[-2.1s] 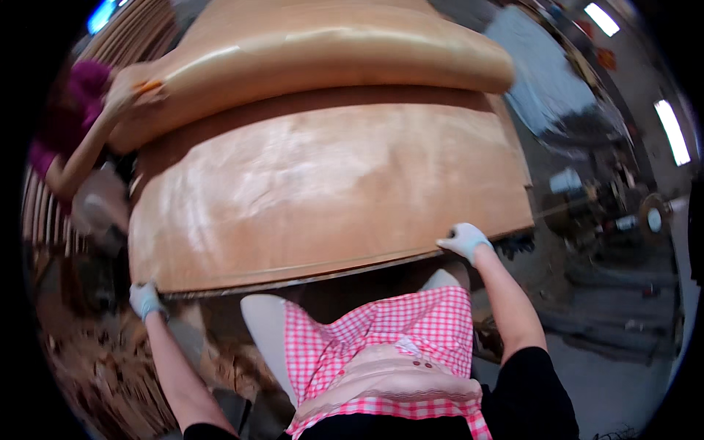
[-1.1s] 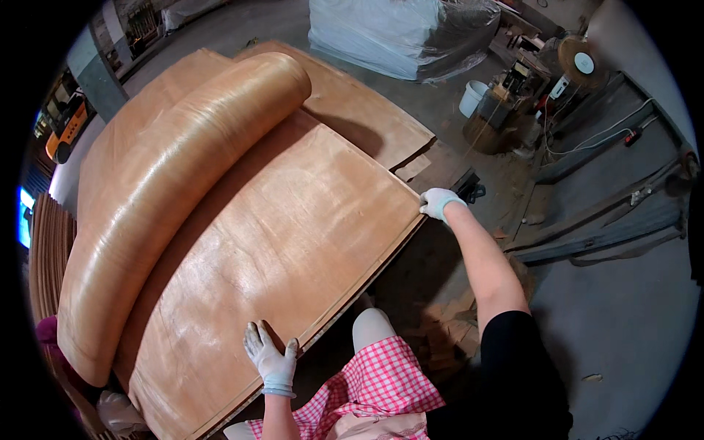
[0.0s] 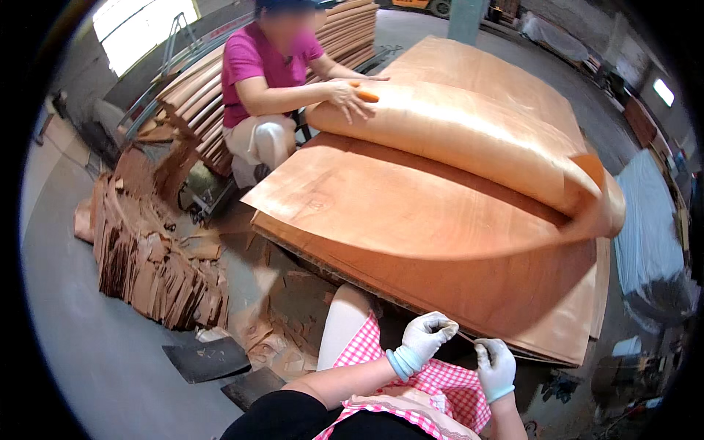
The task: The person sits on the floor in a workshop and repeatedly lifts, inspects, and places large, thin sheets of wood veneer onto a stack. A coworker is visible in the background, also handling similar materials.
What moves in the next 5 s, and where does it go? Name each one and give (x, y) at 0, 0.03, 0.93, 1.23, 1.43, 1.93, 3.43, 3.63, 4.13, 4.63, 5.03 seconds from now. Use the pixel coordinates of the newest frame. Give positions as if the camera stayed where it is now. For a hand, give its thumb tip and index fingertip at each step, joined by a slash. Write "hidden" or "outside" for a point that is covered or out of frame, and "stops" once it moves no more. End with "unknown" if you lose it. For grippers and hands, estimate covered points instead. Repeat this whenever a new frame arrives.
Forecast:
thin brown paper tape strip: (466, 338) (467, 336) (381, 291) (407, 305) (470, 324) (520, 342) (381, 291) (391, 295) (471, 326) (525, 345) (593, 382)
left hand: (455, 328)/(453, 328) (452, 324)/(450, 325) (275, 223)/(270, 224) (268, 217)/(248, 206) (374, 257)/(362, 233) (464, 317)/(466, 282) (276, 222)/(273, 222) (275, 224)/(269, 225) (412, 277)/(407, 247) (469, 320)/(471, 282) (467, 321)/(471, 285)
right hand: (481, 348)/(481, 346) (483, 348)/(483, 346) (504, 339)/(509, 342) (501, 338)/(510, 343) (494, 334)/(503, 336) (548, 352)/(546, 350) (518, 350)/(519, 348) (518, 343)/(523, 344) (498, 335)/(505, 335) (559, 359)/(557, 356) (577, 369)/(576, 373)

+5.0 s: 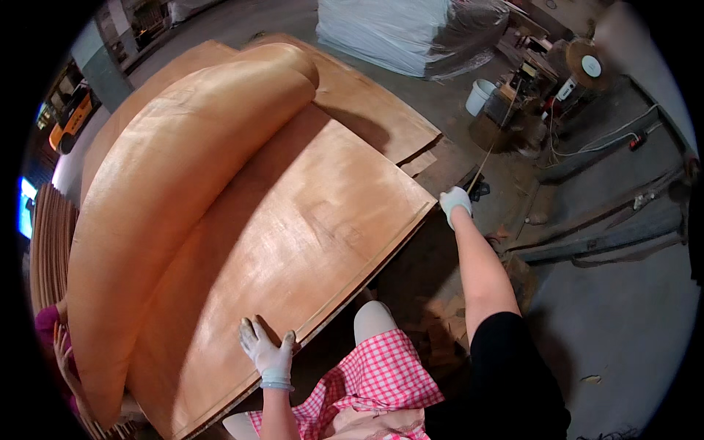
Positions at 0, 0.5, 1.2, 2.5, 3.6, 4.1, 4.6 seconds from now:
thin brown paper tape strip: (475, 179) (364, 318) (243, 390) (476, 177) (236, 396) (293, 342) (354, 276)
left hand: (289, 336)/(252, 318) (324, 370)/(319, 363) (182, 432)/(183, 436) (291, 336)/(254, 318) (175, 432)/(175, 435) (181, 400)/(166, 400) (292, 330)/(268, 313)
right hand: (444, 196)/(448, 196) (313, 379)/(310, 375) (361, 278)/(371, 265) (440, 197)/(445, 196) (362, 276)/(367, 265) (344, 291)/(356, 276) (387, 245)/(389, 240)

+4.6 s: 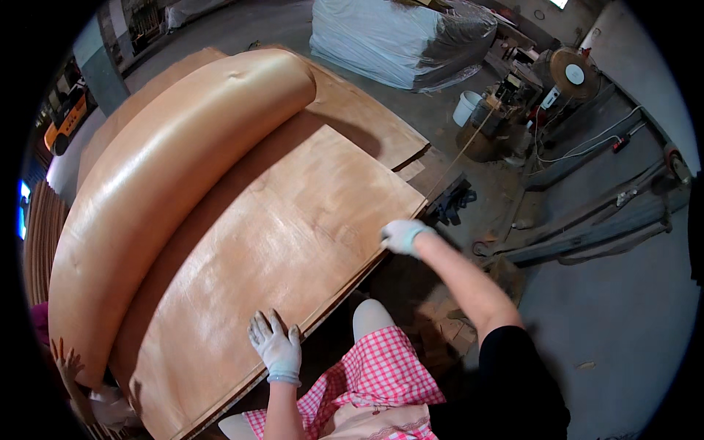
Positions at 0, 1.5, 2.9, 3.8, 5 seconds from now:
thin brown paper tape strip: (352, 275) (230, 398) (361, 274) (268, 374) (251, 379)
left hand: (292, 329)/(268, 312) (165, 436)/(167, 438) (292, 335)/(255, 317) (231, 391)/(230, 394) outside
right hand: (383, 245)/(385, 241) (363, 274)/(366, 267) (422, 208)/(423, 205) (317, 348)/(317, 345) (336, 292)/(348, 277)

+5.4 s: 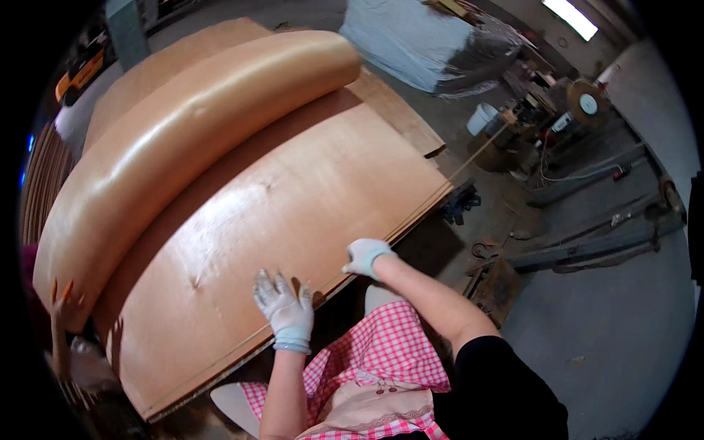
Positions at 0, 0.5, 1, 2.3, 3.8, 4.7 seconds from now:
thin brown paper tape strip: (380, 239) (378, 248) (438, 211) (257, 339) (429, 226) (239, 355)
right hand: (346, 270)/(355, 260) (440, 197)/(440, 194) (390, 256)/(389, 249) (360, 265)/(369, 256) (372, 286)/(375, 283) (374, 252)/(384, 243)

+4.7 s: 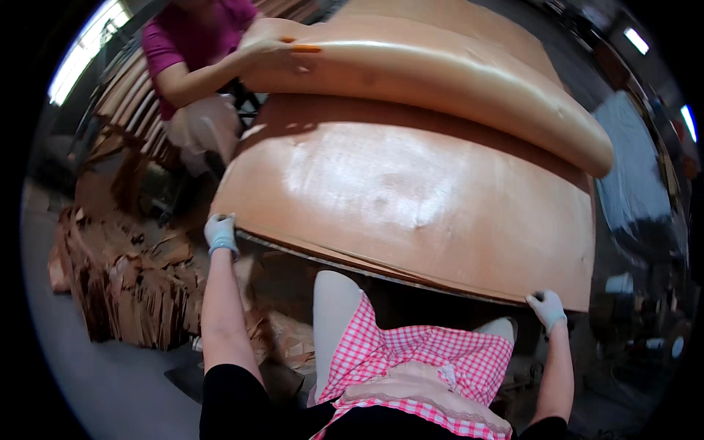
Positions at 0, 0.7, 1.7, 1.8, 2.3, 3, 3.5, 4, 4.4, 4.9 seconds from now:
thin brown paper tape strip: (374, 267) (536, 295) (577, 316) (573, 317) (529, 327) (359, 265) (416, 276) (542, 301) (529, 298) (575, 314)
left hand: (232, 216)/(224, 217) (482, 281)/(481, 250) (503, 313)/(504, 300) (507, 320)/(509, 306) (441, 309)/(439, 307) (226, 212)/(221, 212) (239, 203)/(220, 191) (474, 279)/(475, 245) (468, 281)/(471, 247) (504, 315)/(506, 300)
right hand: (527, 298)/(533, 298) (502, 291)/(506, 291) (534, 315)/(534, 312) (526, 320)/(525, 318) (481, 322)/(481, 305) (513, 301)/(519, 301) (502, 294)/(510, 293) (512, 293)/(511, 291) (569, 304)/(568, 304) (533, 314)/(532, 313)

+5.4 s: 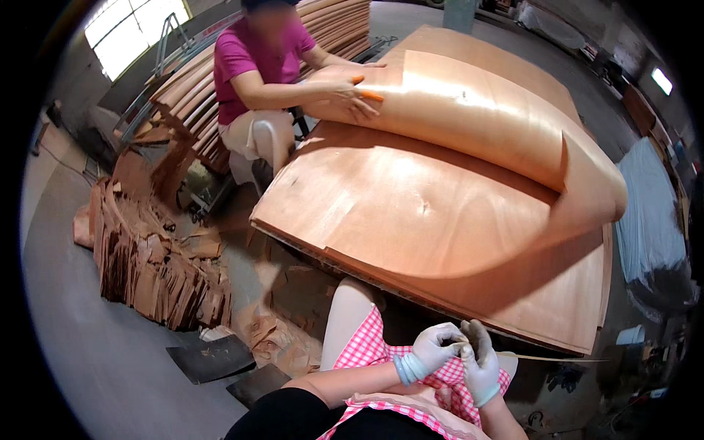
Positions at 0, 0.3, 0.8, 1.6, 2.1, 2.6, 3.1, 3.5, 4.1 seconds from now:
thin brown paper tape strip: (533, 357) (429, 306) (378, 280) (533, 333) (530, 338) (597, 362) (548, 359) (454, 336) (417, 297)
left hand: (462, 344)/(463, 341) (360, 274)/(357, 271) (273, 219)/(268, 221) (456, 296)/(453, 265) (463, 308)/(469, 274) (470, 308)/(472, 280) (481, 357)/(484, 349) (444, 329)/(442, 330) (343, 250)/(341, 251)
right hand: (465, 346)/(466, 332) (501, 338)/(502, 336) (506, 329)/(510, 329) (492, 322)/(500, 326) (571, 348)/(570, 346) (576, 352)/(577, 353) (480, 356)/(482, 346) (468, 345)/(470, 337) (502, 334)/(503, 335)

